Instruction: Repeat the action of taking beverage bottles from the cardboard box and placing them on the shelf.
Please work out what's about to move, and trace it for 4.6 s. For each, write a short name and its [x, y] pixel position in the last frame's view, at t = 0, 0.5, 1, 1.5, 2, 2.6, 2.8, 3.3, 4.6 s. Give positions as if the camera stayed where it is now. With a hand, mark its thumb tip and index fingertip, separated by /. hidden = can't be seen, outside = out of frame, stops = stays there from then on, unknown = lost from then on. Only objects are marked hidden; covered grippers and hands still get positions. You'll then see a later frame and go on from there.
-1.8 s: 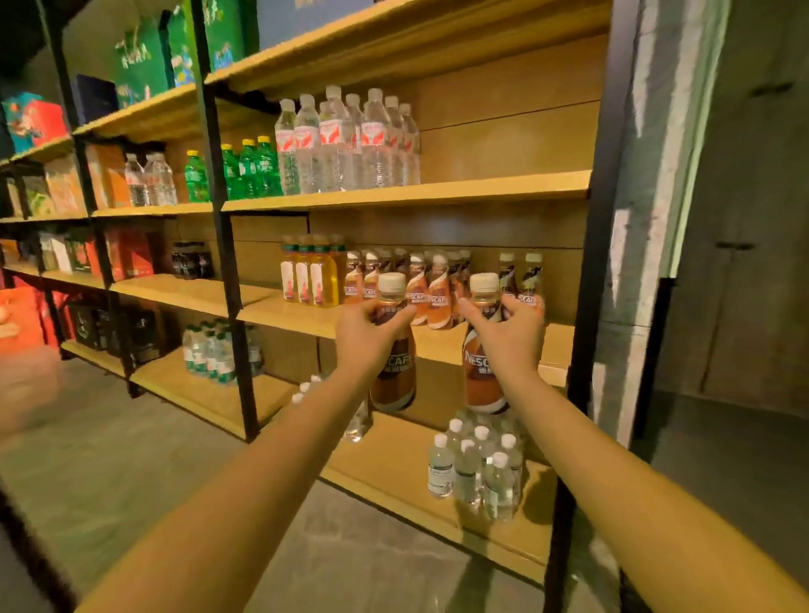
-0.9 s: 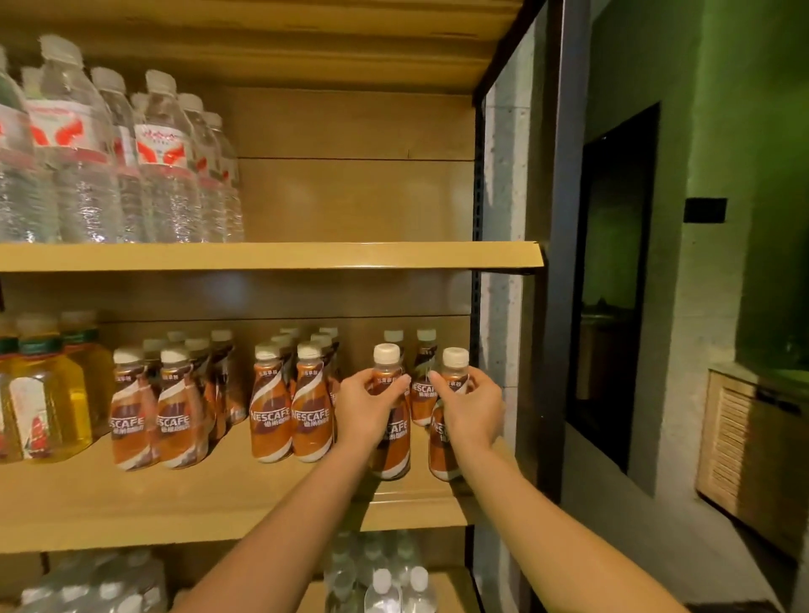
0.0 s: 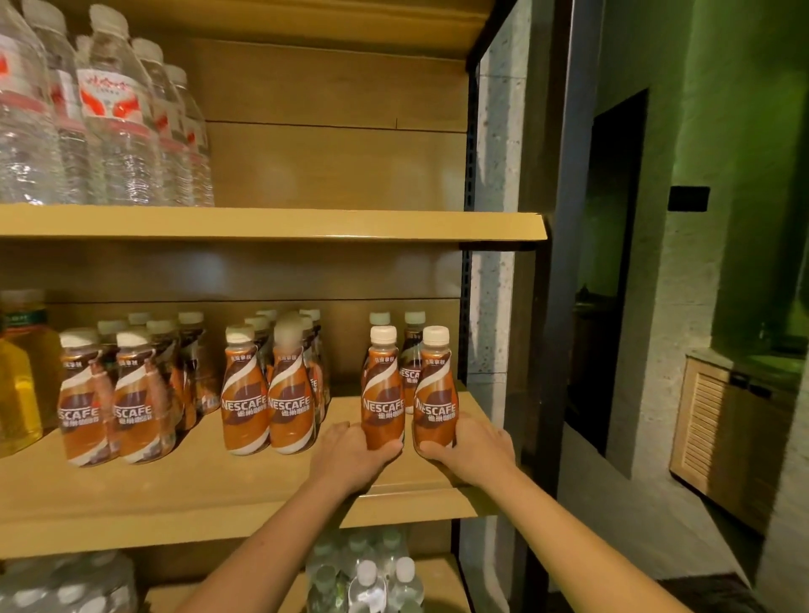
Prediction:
brown Nescafe coffee bottle: [383, 392] [378, 377] [379, 372] [380, 365] stops
brown Nescafe coffee bottle: [435, 393] [417, 375] stops
left hand: [403, 438]/[377, 445] [396, 418]/[369, 427] [398, 409]/[366, 411] [455, 445]/[428, 392] outside unknown
right hand: [412, 441]/[433, 424] [404, 414]/[435, 406] [405, 407]/[439, 394] [474, 439]/[488, 413] outside unknown

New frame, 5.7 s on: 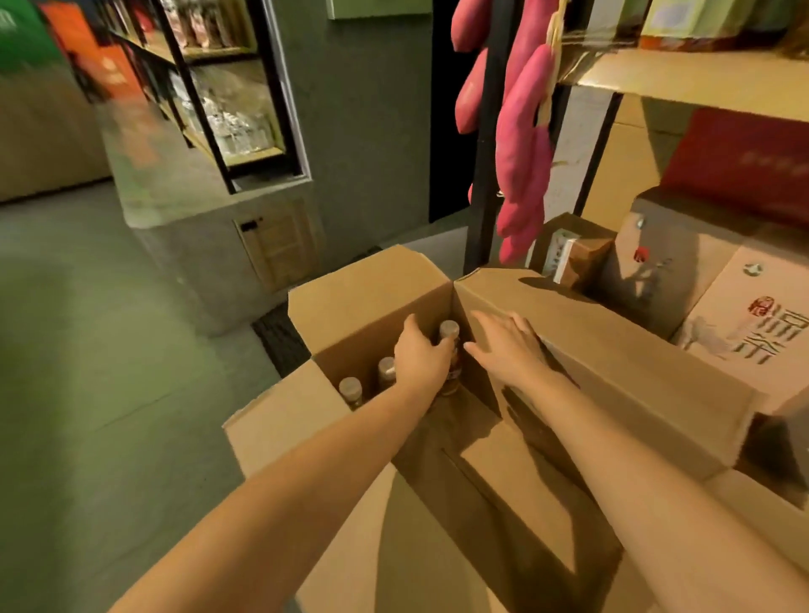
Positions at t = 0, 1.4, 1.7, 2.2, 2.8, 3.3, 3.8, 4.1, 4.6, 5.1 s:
brown Nescafe coffee bottle: hidden [425, 360] [413, 329] [87, 179] outside outside outside outside [32, 29] [114, 20]
brown Nescafe coffee bottle: [450, 354] [451, 353] [451, 317] [182, 155] outside outside outside outside [74, 39] [141, 25]
left hand: [444, 332]/[410, 311] [434, 353]/[417, 352] [426, 305]/[402, 298] [70, 109]/[81, 132] outside outside outside outside [37, 10]/[35, 12] [114, 1]/[129, 8]
right hand: [468, 331]/[475, 301] [441, 352]/[453, 331] [440, 307]/[452, 279] [111, 95]/[146, 82] outside outside outside outside [56, 15]/[68, 16] [130, 6]/[139, 6]

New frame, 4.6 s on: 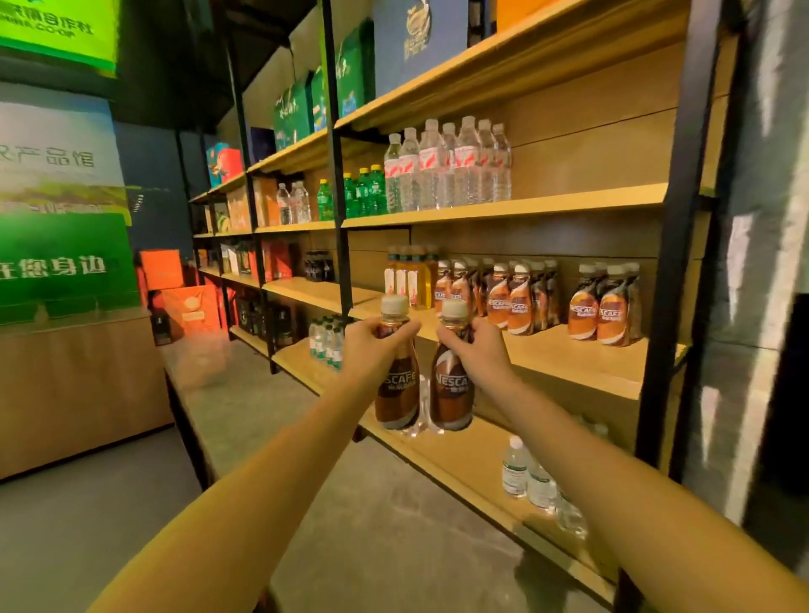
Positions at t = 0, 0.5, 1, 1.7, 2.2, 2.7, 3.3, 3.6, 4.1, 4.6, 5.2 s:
brown Nescafe coffee bottle: [397, 367] [497, 315] [549, 308] [567, 312] [580, 312] [586, 308] [554, 294] [554, 294] hidden hidden hidden
brown Nescafe coffee bottle: [453, 368] [544, 321] [584, 313] [595, 315] [608, 315] [617, 313] [572, 298] [572, 298] hidden hidden hidden
left hand: [424, 319]/[416, 326] [516, 282]/[509, 290] [566, 285]/[564, 285] [563, 332]/[556, 334] [574, 332]/[566, 340] [581, 329]/[574, 343] [564, 318]/[567, 307] [635, 366]/[670, 332] unknown
right hand: [439, 323]/[447, 320] [531, 288]/[539, 287] [580, 288]/[589, 285] [585, 335]/[602, 351] [595, 340]/[616, 357] [605, 338]/[625, 351] [574, 324]/[606, 305] [659, 358]/[714, 319] unknown

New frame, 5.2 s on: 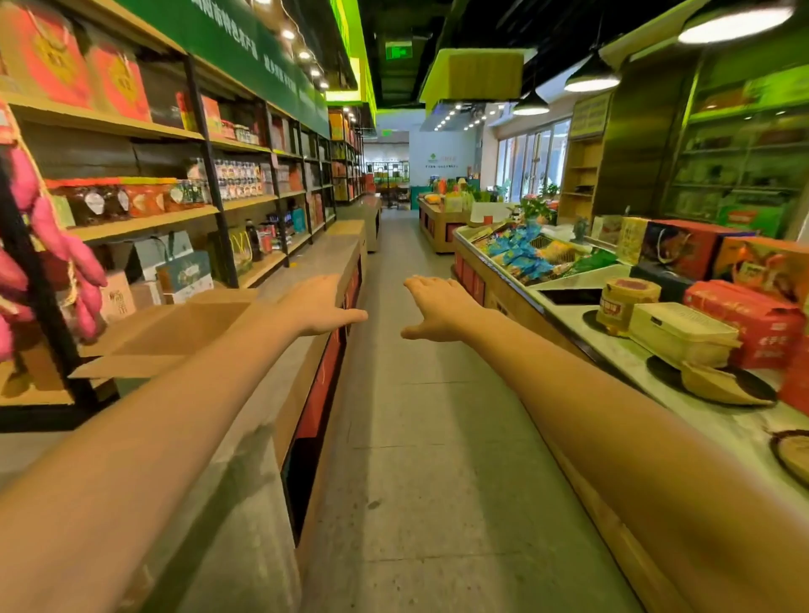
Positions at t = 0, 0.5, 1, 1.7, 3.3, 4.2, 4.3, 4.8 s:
brown Nescafe coffee bottle: hidden hidden hidden [214, 342] [211, 367] [194, 329] [194, 305] [251, 259]
brown Nescafe coffee bottle: hidden hidden hidden [208, 337] [189, 373] [183, 314] [185, 291] [232, 245]
left hand: [372, 308]/[342, 273] [362, 247]/[342, 229] [267, 253]/[242, 241] [161, 282]/[126, 278] [206, 377]/[211, 391] [178, 341]/[177, 347] [175, 316]/[174, 319] [231, 242]/[229, 249]
right hand: [399, 329]/[405, 279] [371, 256]/[372, 230] [284, 253]/[275, 232] [165, 283]/[137, 265] [195, 383]/[177, 395] [169, 332]/[150, 338] [164, 308]/[147, 313] [215, 239]/[210, 247]

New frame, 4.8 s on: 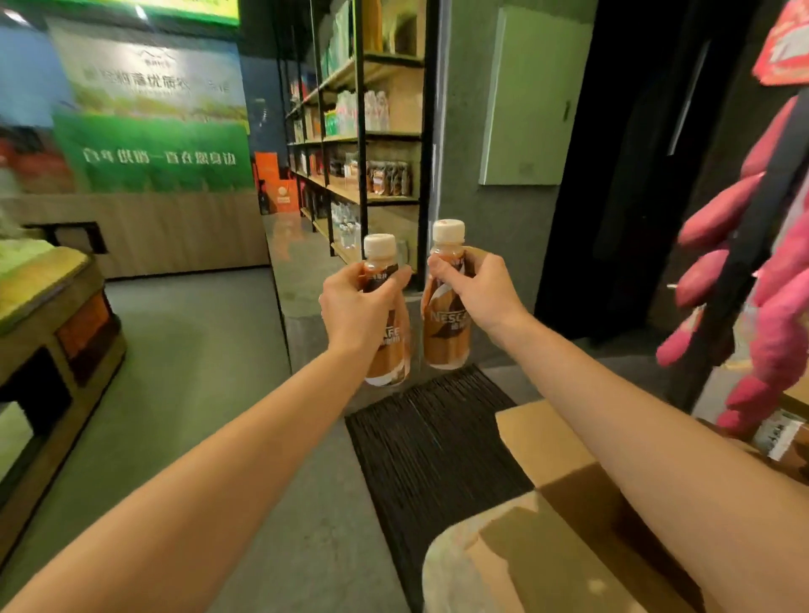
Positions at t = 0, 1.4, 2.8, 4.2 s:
brown Nescafe coffee bottle: [384, 312] [189, 187] [332, 170] [365, 177]
brown Nescafe coffee bottle: [446, 298] [216, 187] [325, 166] [358, 174]
left hand: [395, 263]/[386, 267] [200, 169]/[195, 171] [341, 161]/[346, 162] [369, 192]/[375, 191]
right hand: [417, 254]/[418, 262] [209, 171]/[213, 174] [346, 165]/[350, 167] [369, 192]/[377, 195]

